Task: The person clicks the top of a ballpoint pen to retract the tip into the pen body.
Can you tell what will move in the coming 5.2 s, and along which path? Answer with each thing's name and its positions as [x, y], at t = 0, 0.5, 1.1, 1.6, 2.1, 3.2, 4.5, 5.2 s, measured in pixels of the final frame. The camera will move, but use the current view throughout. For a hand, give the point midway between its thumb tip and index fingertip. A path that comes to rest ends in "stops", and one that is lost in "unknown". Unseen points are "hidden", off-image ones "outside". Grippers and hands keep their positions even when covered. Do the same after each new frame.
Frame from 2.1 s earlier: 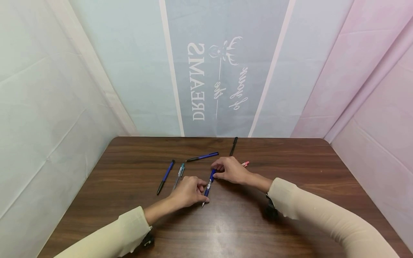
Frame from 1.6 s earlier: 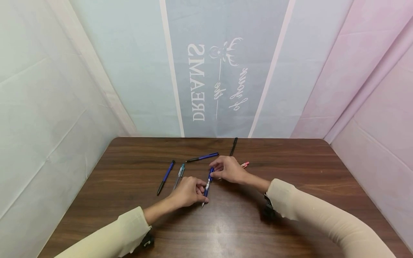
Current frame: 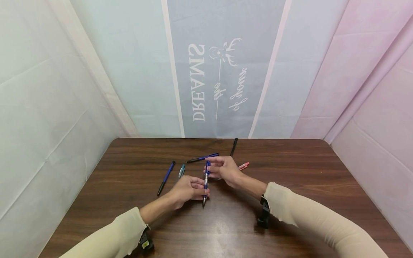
blue pen with white label: [206, 183] [207, 184] [208, 183] [207, 184] [204, 182] [194, 183] [189, 186] [189, 186]
left hand: [210, 190] [212, 190] [212, 189] [211, 189] [207, 189] [197, 192] [192, 196] [191, 193]
right hand: [210, 165] [211, 166] [211, 165] [211, 166] [208, 164] [199, 167] [195, 171] [197, 172]

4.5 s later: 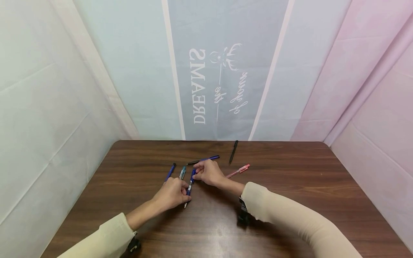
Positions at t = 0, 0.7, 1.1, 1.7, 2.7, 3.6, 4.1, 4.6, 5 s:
left hand: [192, 198] [192, 195] [191, 182] [191, 169] [197, 163] [200, 164] [198, 164] [199, 162] [200, 161]
right hand: [196, 174] [198, 174] [204, 171] [216, 161] [218, 158] [216, 159] [215, 161] [216, 160] [217, 156]

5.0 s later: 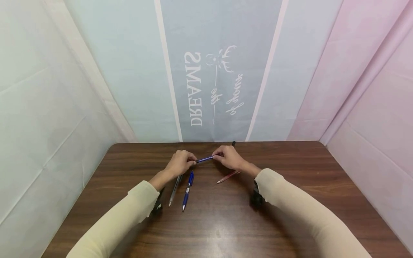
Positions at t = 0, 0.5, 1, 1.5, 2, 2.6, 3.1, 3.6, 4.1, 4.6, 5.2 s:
blue pen with black grip: [204, 160] [205, 158] [207, 158] [208, 158] [208, 160] [208, 162] [208, 162] [209, 164] [209, 167] [209, 165] [207, 168]
left hand: [199, 163] [202, 165] [205, 167] [210, 168] [211, 168] [212, 170] [211, 170] [212, 172] [212, 174] [211, 174] [211, 177]
right hand: [215, 158] [216, 153] [215, 147] [213, 144] [211, 146] [210, 148] [210, 149] [211, 150] [210, 153] stops

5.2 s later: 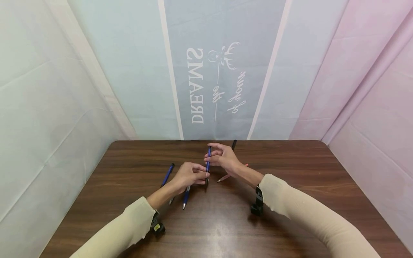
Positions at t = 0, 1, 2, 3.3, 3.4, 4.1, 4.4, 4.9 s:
blue pen with black grip: [208, 166] [204, 176] [202, 183] [201, 187] stops
left hand: [211, 176] [206, 186] [205, 195] [204, 198] [204, 198] [204, 198] [206, 186] [211, 177]
right hand: [210, 152] [208, 162] [206, 169] [205, 175] [205, 175] [206, 174] [207, 172] [217, 171]

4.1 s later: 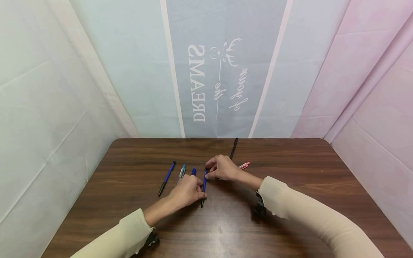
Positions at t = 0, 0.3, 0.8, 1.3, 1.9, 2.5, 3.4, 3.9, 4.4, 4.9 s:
left hand: [207, 196] [209, 185] [214, 175] [219, 171] [226, 172] [231, 177] stops
right hand: [208, 173] [210, 170] [219, 169] [230, 168] [242, 169] [244, 169] [243, 171] [244, 171] [244, 167] [245, 158]

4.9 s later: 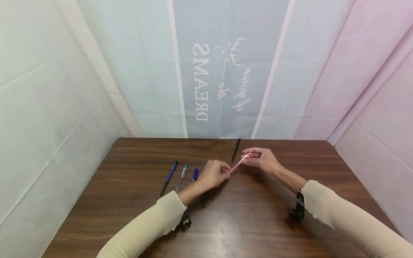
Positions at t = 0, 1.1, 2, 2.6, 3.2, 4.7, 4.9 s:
red pen: [237, 165] [236, 164] [236, 169] [236, 169] [236, 170] [230, 173] [228, 175]
left hand: [234, 175] [240, 174] [241, 177] [241, 177] [242, 179] [236, 184] [234, 186]
right hand: [247, 158] [241, 149] [237, 151] [237, 152] [238, 153] [234, 157] [232, 159]

